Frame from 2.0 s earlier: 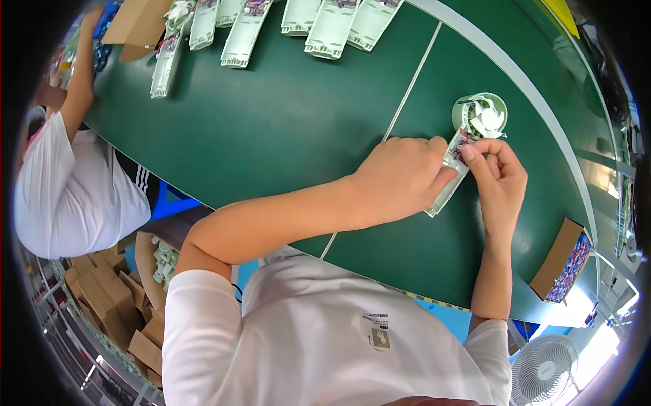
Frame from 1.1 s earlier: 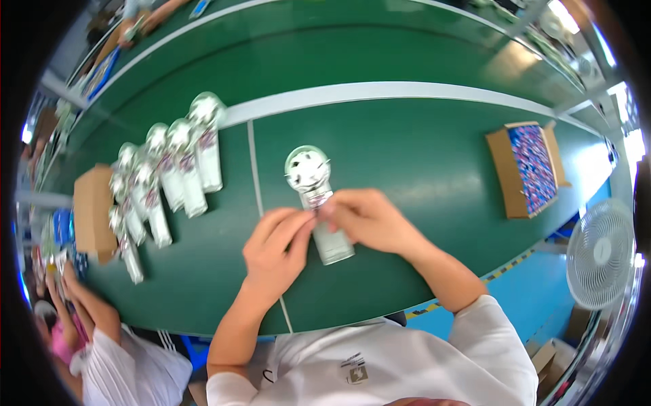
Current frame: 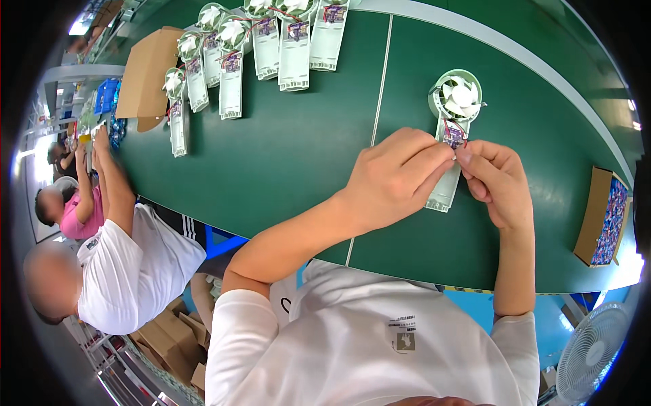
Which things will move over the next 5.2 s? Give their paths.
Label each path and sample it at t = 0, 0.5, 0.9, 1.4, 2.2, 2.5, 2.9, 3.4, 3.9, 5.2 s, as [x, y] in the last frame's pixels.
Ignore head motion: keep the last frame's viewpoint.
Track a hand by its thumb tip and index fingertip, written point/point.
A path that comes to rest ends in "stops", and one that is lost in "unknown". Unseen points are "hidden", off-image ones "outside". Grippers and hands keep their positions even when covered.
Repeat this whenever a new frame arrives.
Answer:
blue cylindrical battery: hidden hidden hidden hidden hidden hidden hidden [618, 181] [618, 183] [462, 190]
left hand: [443, 162]/[445, 151] [449, 167]/[430, 163] [445, 165]/[426, 165] [445, 168]/[428, 164] [439, 164]/[426, 158] [434, 160]/[422, 155] [429, 148]/[417, 119] [420, 148]/[413, 127] [420, 150]/[415, 130] [464, 211]/[461, 169]
right hand: [462, 150]/[461, 165] [478, 143]/[477, 140] [472, 147]/[476, 144] [466, 152]/[471, 148] [460, 145]/[467, 141] [455, 140]/[463, 140] [617, 185]/[621, 188] [627, 194]/[628, 197] [631, 188]/[633, 188] [504, 173]/[467, 120]

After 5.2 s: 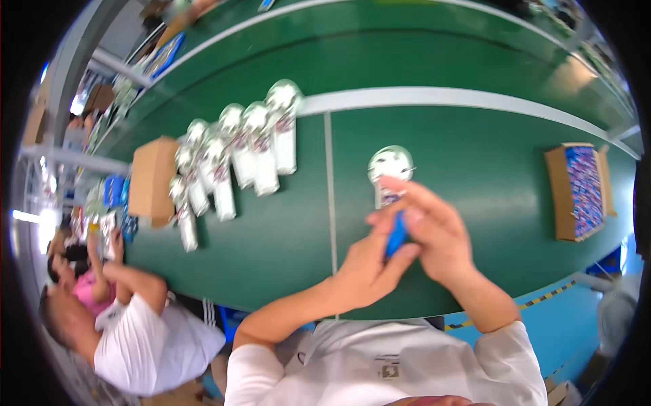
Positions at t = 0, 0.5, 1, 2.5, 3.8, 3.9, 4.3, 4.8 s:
pale green handheld fan shell: [391, 193] [391, 193] [391, 193] [406, 202] [396, 210] stops
blue cylindrical battery: [396, 234] [403, 239] hidden [441, 214] [433, 239] [427, 242] [413, 239] [414, 240]
left hand: [410, 250]/[399, 219] [394, 236]/[395, 216] [393, 232]/[391, 223] [412, 222]/[394, 215] [417, 265]/[395, 205] [418, 265]/[394, 207] [421, 267]/[397, 208] [423, 268]/[399, 212]
right hand: [410, 211]/[380, 183] [415, 227]/[390, 197] [413, 223]/[394, 196] [427, 207]/[425, 203] [429, 229]/[432, 214] [429, 230]/[431, 216] [419, 223]/[423, 209] [416, 228]/[426, 200]

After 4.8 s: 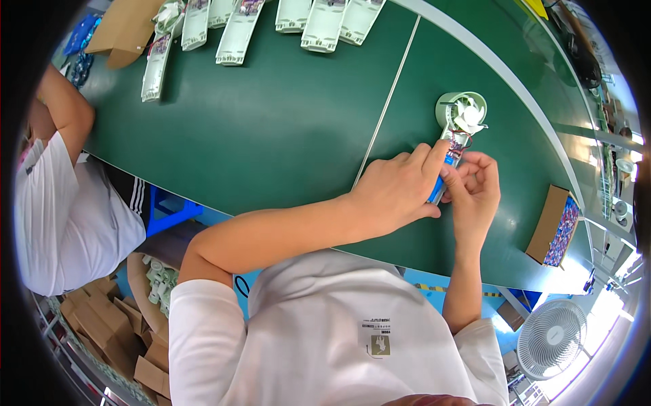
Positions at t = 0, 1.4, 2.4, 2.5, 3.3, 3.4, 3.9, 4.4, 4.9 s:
pale green handheld fan shell: [454, 147] outside outside stops
pale green handheld fan shell: [364, 15] [364, 15] [471, 149] [473, 154] [464, 151] [466, 151] [461, 151] [465, 153] [469, 155]
blue cylindrical battery: [441, 180] [457, 2] outside stops
left hand: [432, 211]/[443, 145] outside [473, 127]/[453, 80] [476, 137]/[459, 88] [450, 175]/[444, 167] [452, 174]/[445, 167] [445, 172]/[430, 155] [447, 172]/[431, 158] [449, 178]/[434, 162]
right hand: [442, 169]/[459, 149] [478, 131]/[476, 131] [486, 144]/[483, 144] [486, 144]/[483, 144] [456, 170]/[450, 170] [459, 169]/[451, 169] [461, 159]/[459, 154] [463, 156]/[467, 149] [462, 149]/[472, 159]

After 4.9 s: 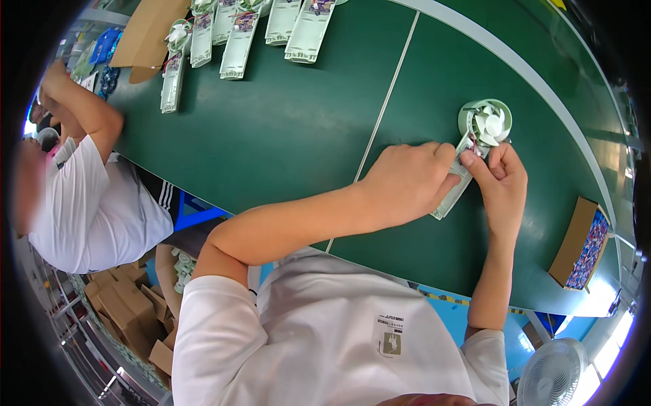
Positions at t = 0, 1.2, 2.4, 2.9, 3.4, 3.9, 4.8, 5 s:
pale green handheld fan shell: [469, 155] [479, 154] [462, 152] [457, 151] [455, 147] [459, 152] [480, 151] [480, 151]
blue cylindrical battery: hidden hidden hidden hidden hidden hidden [605, 221] [607, 206]
left hand: [452, 182]/[435, 165] [453, 170]/[470, 143] [455, 179]/[434, 149] [456, 177]/[437, 152] [460, 176]/[439, 149] [454, 183]/[425, 156] [428, 180]/[439, 144] [432, 176]/[440, 137]
right hand: [468, 150]/[479, 161] [469, 163]/[460, 167] [469, 158]/[465, 159] [464, 163]/[467, 156] [460, 150]/[462, 151] [503, 165]/[497, 156] [610, 228]/[608, 231] [621, 217]/[617, 215]

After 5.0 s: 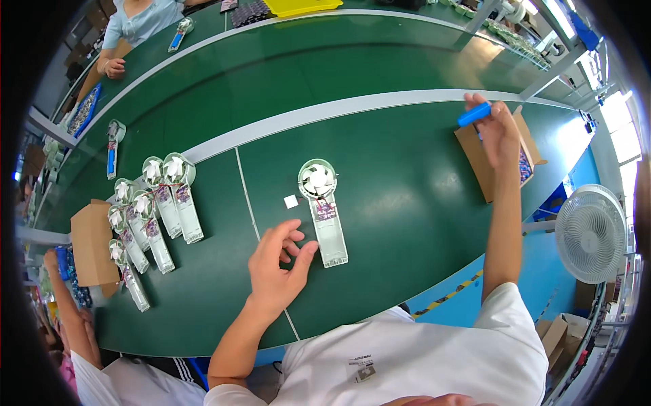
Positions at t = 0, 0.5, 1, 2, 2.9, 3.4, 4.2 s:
pale green handheld fan shell: [324, 211] [324, 211] [324, 211] [332, 207] [332, 209] [335, 207] [340, 209]
blue cylindrical battery: [474, 115] [435, 163] [381, 222] [385, 196] [390, 199] [385, 197] [374, 229]
left hand: [315, 246]/[298, 221] [345, 242]/[335, 218] [341, 241]/[338, 233] [350, 234]/[323, 231] [352, 235]/[326, 236] [357, 238]/[330, 230] [372, 261]/[339, 210]
right hand: [492, 105]/[489, 108] [351, 224]/[335, 221] [359, 236]/[353, 233] [355, 206]/[353, 202] [355, 211]/[354, 206] [352, 208]/[360, 203] [360, 226]/[364, 213]

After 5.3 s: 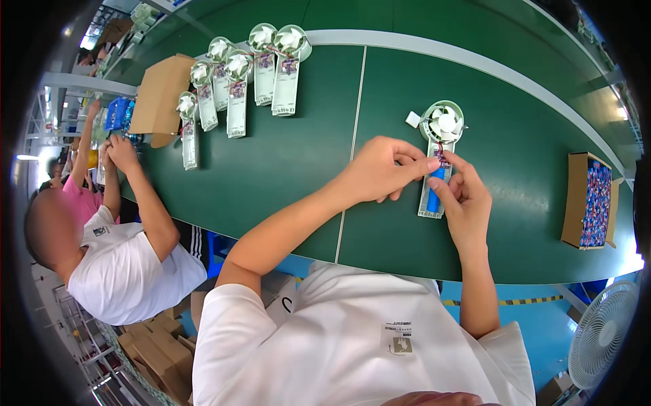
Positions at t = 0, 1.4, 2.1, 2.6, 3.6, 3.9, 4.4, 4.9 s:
pale green handheld fan shell: [439, 157] outside outside outside outside outside hidden hidden
pale green handheld fan shell: [288, 69] [288, 69] [302, 81] [372, 105] [446, 146] [442, 144] [441, 146] [441, 150]
blue cylindrical battery: [435, 190] outside outside outside outside outside hidden hidden
left hand: [436, 166]/[421, 172] outside [337, 30]/[320, 40] [368, 47]/[367, 60] [440, 174]/[439, 164] [435, 167]/[434, 159] [437, 169]/[421, 152] [444, 170]/[431, 171]
right hand: [434, 182]/[446, 156] [487, 120]/[485, 121] [484, 119]/[483, 122] [481, 120]/[482, 123] [446, 162]/[441, 170] [445, 160]/[439, 166] [455, 152]/[451, 155] [452, 151]/[453, 147]

